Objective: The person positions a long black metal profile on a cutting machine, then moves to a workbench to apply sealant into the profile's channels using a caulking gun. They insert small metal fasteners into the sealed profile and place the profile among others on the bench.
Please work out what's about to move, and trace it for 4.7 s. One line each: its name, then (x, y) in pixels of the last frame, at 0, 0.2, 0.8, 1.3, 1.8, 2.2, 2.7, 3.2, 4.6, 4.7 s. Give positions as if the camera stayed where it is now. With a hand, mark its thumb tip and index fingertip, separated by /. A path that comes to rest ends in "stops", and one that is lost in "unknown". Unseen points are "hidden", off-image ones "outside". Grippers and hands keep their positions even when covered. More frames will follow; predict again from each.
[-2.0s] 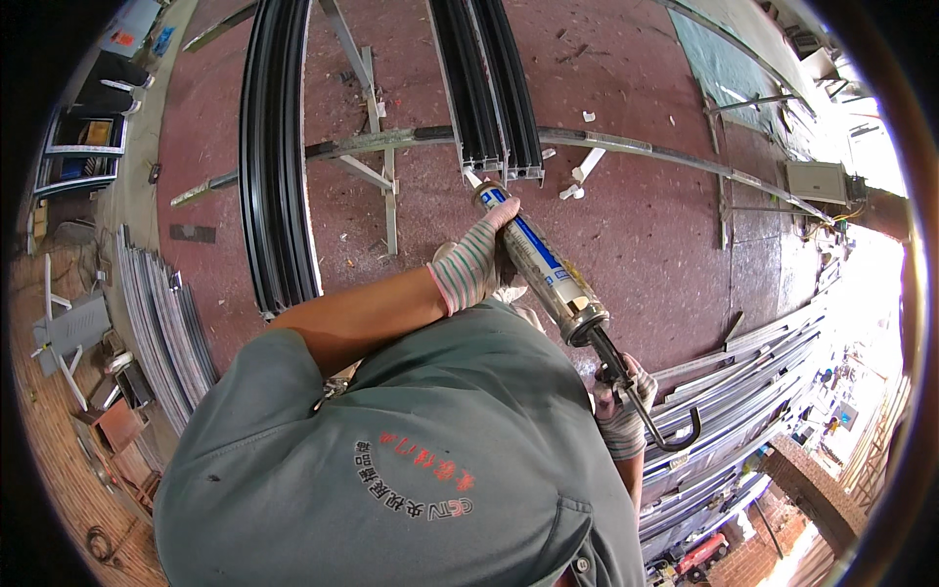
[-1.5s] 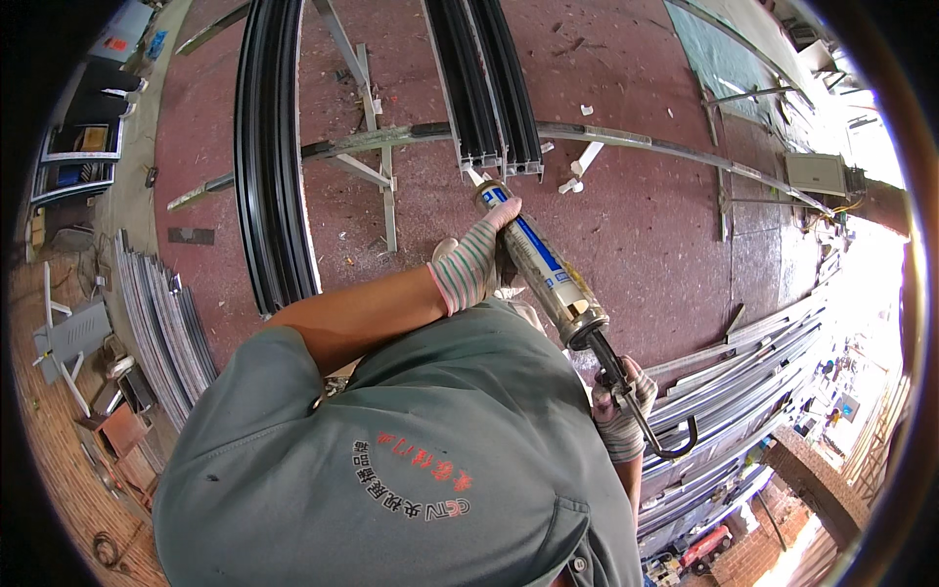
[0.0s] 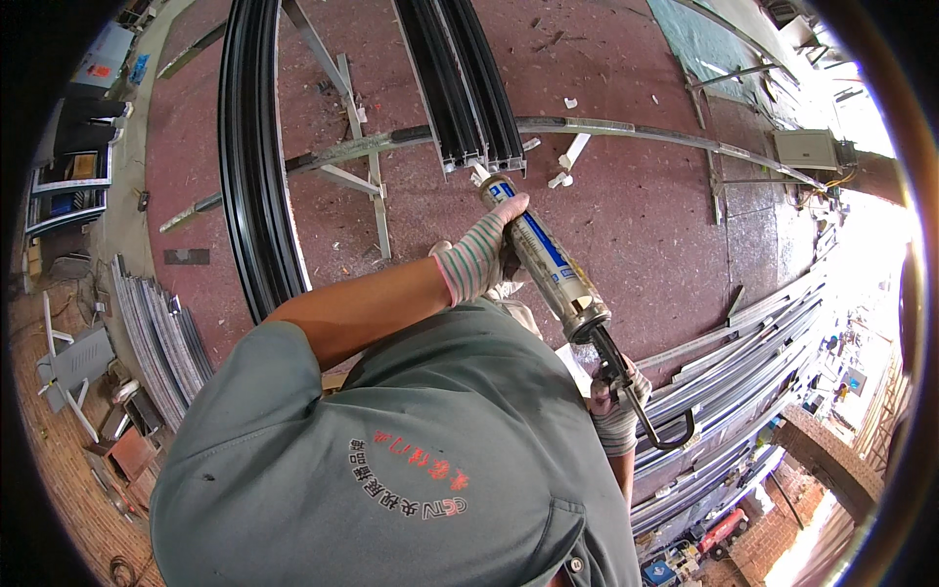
caulking gun with sealant tube: (559, 279) (560, 279) (558, 280) (558, 283) (569, 301) (581, 306) (576, 295) (573, 295) (588, 290) (588, 290)
left hand: (526, 197)/(528, 229) (527, 197)/(528, 228) (525, 198)/(526, 228) (527, 202)/(527, 232) (530, 216)/(532, 248) (547, 221)/(548, 251) (549, 210)/(546, 242) (545, 210)/(544, 238) (564, 209)/(562, 239) (564, 208)/(562, 239)
right hand: (588, 372)/(615, 387) (589, 372)/(615, 388) (593, 377)/(605, 371) (588, 383)/(596, 346) (636, 431)/(621, 366) (622, 428)/(628, 369) (603, 393)/(603, 372) (594, 390)/(607, 384) (607, 395)/(614, 387) (608, 394)/(613, 385)

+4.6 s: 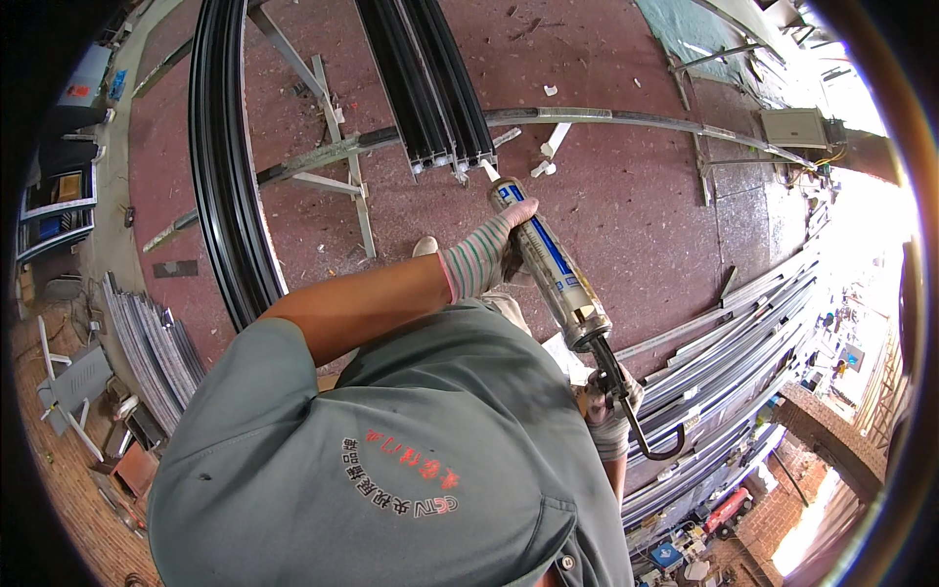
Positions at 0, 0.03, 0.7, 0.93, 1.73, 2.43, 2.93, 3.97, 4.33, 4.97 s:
caulking gun with sealant tube: (565, 286) (565, 286) (566, 287) (568, 287) (562, 290) (552, 298) (562, 299) (366, 426) (294, 443) (191, 334)
left hand: (537, 203)/(537, 234) (537, 202)/(538, 234) (540, 202)/(540, 236) (541, 203)/(540, 238) (542, 211)/(540, 237) (527, 220)/(535, 250) (505, 224)/(522, 257) (319, 422)/(334, 416) (244, 425)/(259, 419) (173, 289)/(178, 292)
right hand: (588, 393)/(598, 382) (589, 392)/(597, 381) (589, 386)/(597, 378) (593, 381)/(603, 358) (605, 411)/(595, 360) (611, 417)/(597, 356) (607, 369)/(589, 327) (372, 392)/(365, 386) (341, 430)/(315, 415) (501, 323)/(505, 316)

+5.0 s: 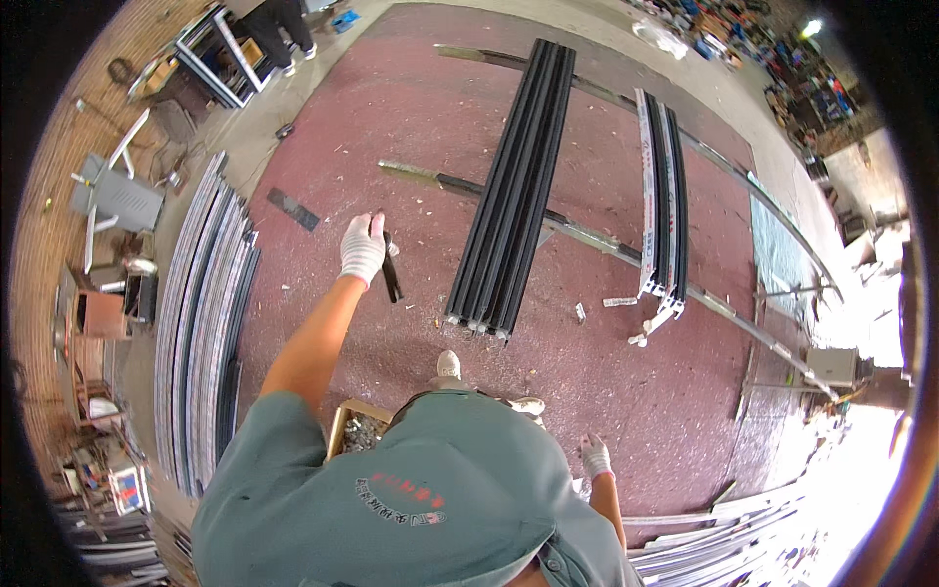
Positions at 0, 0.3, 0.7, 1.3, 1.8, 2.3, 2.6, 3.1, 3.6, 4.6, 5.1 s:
caulking gun with sealant tube: (387, 264) (428, 209) (428, 215) (430, 202) (430, 202) (430, 202) (430, 202) (430, 202) hidden hidden hidden
long black metal profile: (651, 188) (651, 188) (651, 188) (651, 188) (651, 188) (651, 188) (643, 190) (671, 207) (658, 194) (741, 335) hidden
left hand: (381, 217)/(371, 224) (410, 164)/(401, 173) (410, 170)/(399, 176) (375, 376)/(368, 376) (517, 357)/(507, 352) (633, 215)/(607, 179) (645, 206)/(624, 172) (669, 212)/(658, 190) (662, 197)/(635, 184) (657, 413)/(654, 396) (638, 436)/(637, 423)
right hand: (581, 436)/(582, 434) (553, 483)/(550, 482) (533, 482)/(536, 472) (558, 463)/(556, 460) (611, 443)/(608, 443) (593, 480)/(589, 481) (589, 486)/(581, 484) (594, 477)/(591, 474) (593, 477)/(587, 479) (496, 485)/(487, 481) (518, 488)/(512, 485)

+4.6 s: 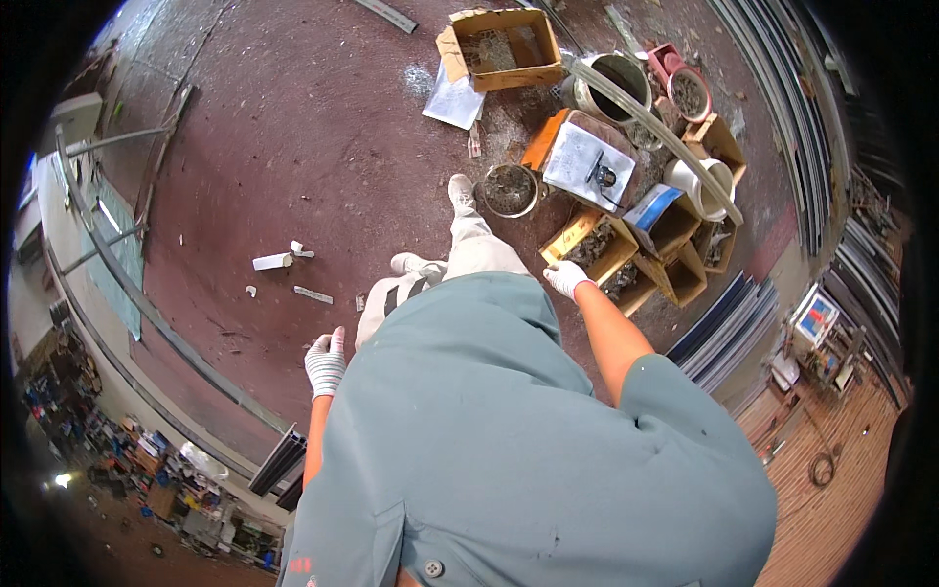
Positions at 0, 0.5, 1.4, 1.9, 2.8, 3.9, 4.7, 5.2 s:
handful of small metal fasteners: hidden hidden hidden (518, 196) (471, 192) (446, 229) stops
left hand: (339, 328)/(340, 343) (358, 274)/(355, 286) (390, 282)/(382, 274) (401, 266)/(393, 256) (463, 175)/(479, 183) (448, 221)/(453, 223) stops
right hand: (542, 271)/(545, 270) (522, 257)/(525, 251) (506, 199)/(516, 182) (514, 200)/(520, 190) (484, 199)/(488, 182) (515, 201)/(520, 198) (500, 197)/(515, 184) (506, 203)/(509, 203)

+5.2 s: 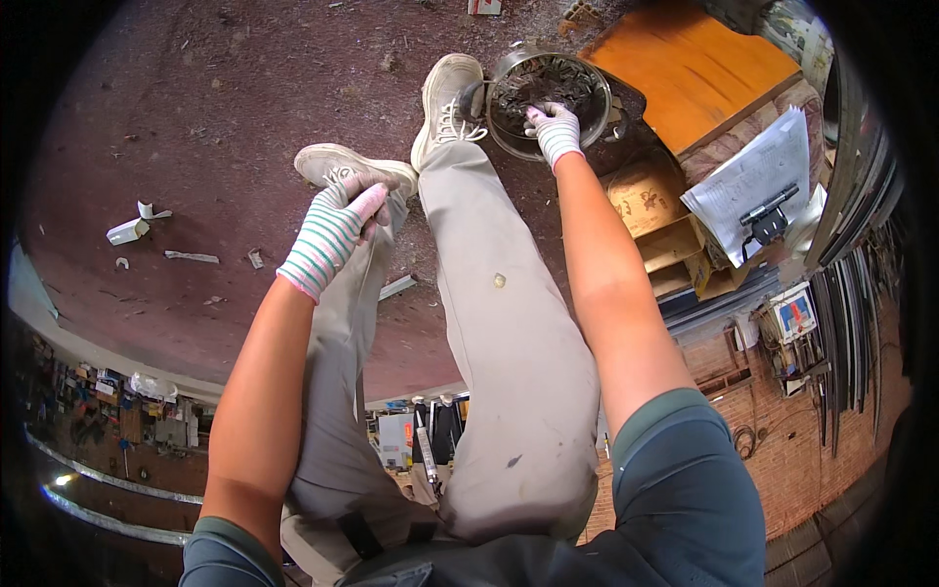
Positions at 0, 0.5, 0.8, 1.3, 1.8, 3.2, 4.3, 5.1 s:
long black metal profile: hidden hidden hidden (268, 542) (268, 542) (276, 551) (276, 552) (281, 558)
handful of small metal fasteners: (385, 261) (409, 335) (432, 400) outside outside hidden hidden hidden
small metal fastener: (530, 114) (532, 152) (479, 311) outside outside (282, 543) stops
left hand: (383, 187)/(394, 189) (409, 227)/(419, 223) (442, 414)/(443, 369) outside outside (274, 541)/(284, 519) (272, 526)/(278, 512) (263, 526)/(279, 508)
right hand: (525, 109)/(529, 107) (536, 154)/(531, 149) (471, 320)/(462, 286) outside outside (291, 544)/(285, 543) stops

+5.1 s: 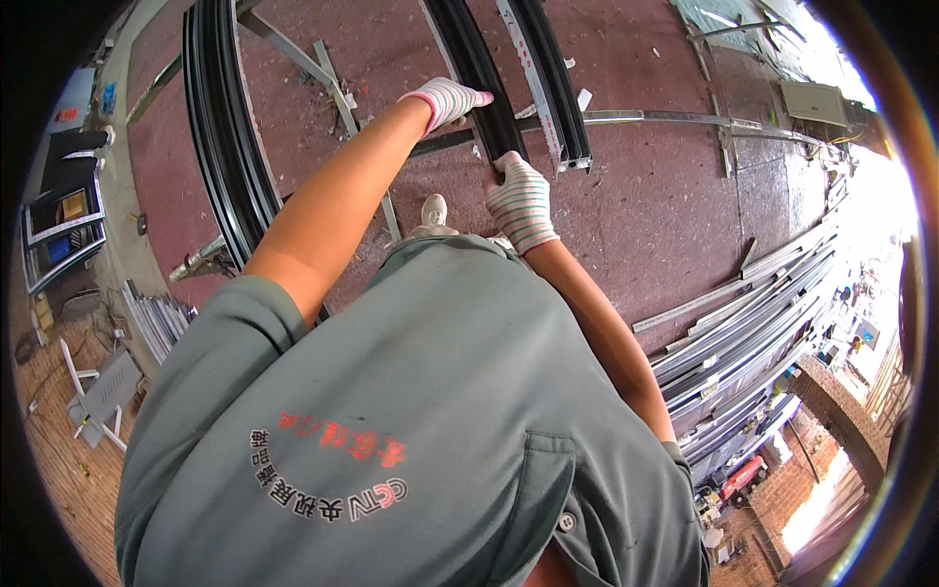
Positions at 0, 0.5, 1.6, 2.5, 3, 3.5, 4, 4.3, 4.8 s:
handful of small metal fasteners: hidden (452, 146) (509, 211) (525, 159) hidden hidden hidden hidden hidden
small metal fastener: hidden hidden (536, 198) (582, 189) (572, 166) (566, 166) (567, 170) (566, 166) (569, 161)
left hand: (495, 97)/(462, 118) (457, 97)/(477, 131) (522, 186)/(539, 195) (557, 131)/(538, 161) (558, 100)/(520, 106) (559, 105)/(536, 107) (564, 105)/(543, 109) stops
right hand: (488, 171)/(499, 169) (512, 185)/(517, 182) (531, 207)/(547, 185) (587, 190)/(591, 182) (566, 163)/(574, 154) (561, 163)/(564, 157) (560, 167)/(564, 162) (559, 162)/(564, 157) (562, 162)/(571, 150)

